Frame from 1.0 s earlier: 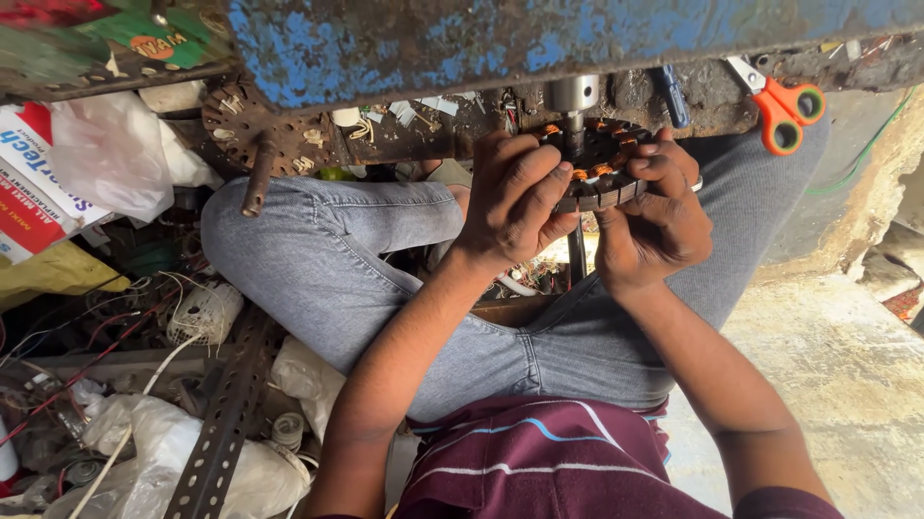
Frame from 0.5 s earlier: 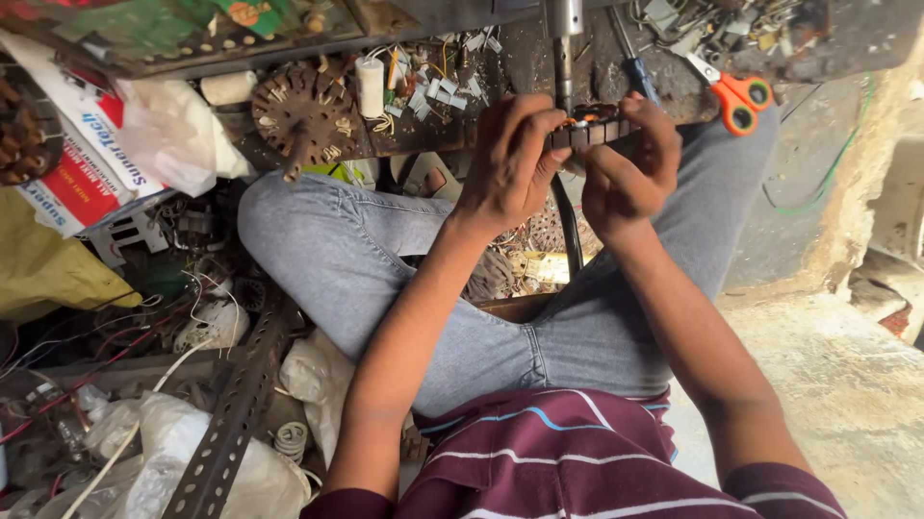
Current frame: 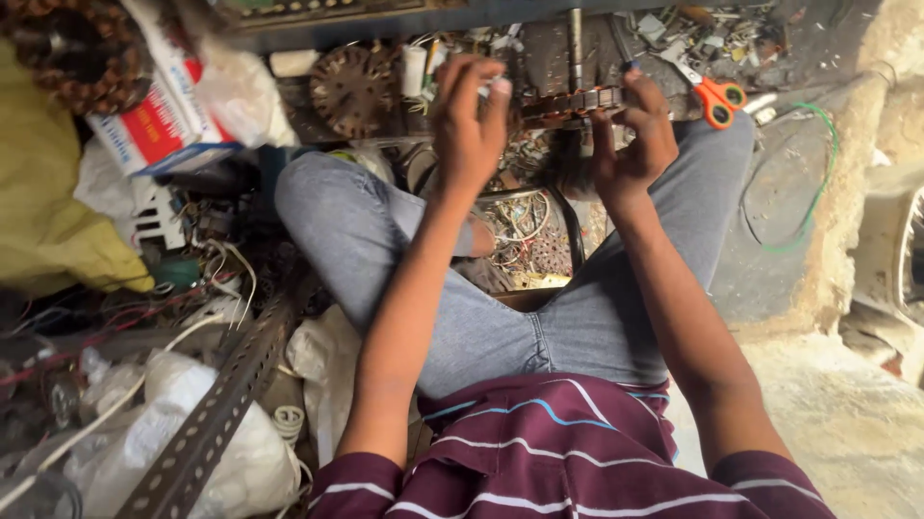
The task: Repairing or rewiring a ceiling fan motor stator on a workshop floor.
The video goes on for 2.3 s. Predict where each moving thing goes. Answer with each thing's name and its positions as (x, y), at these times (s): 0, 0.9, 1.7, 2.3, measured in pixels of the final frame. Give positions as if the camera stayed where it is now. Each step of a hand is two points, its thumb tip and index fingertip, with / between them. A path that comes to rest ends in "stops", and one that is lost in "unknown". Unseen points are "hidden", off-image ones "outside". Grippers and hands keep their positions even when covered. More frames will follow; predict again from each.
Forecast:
left hand: (509, 87)/(508, 69) (489, 84)/(481, 81) (544, 148)/(543, 154) (544, 119)/(535, 87)
right hand: (598, 111)/(615, 115) (602, 133)/(618, 134) (547, 165)/(565, 156) (574, 123)/(570, 117)

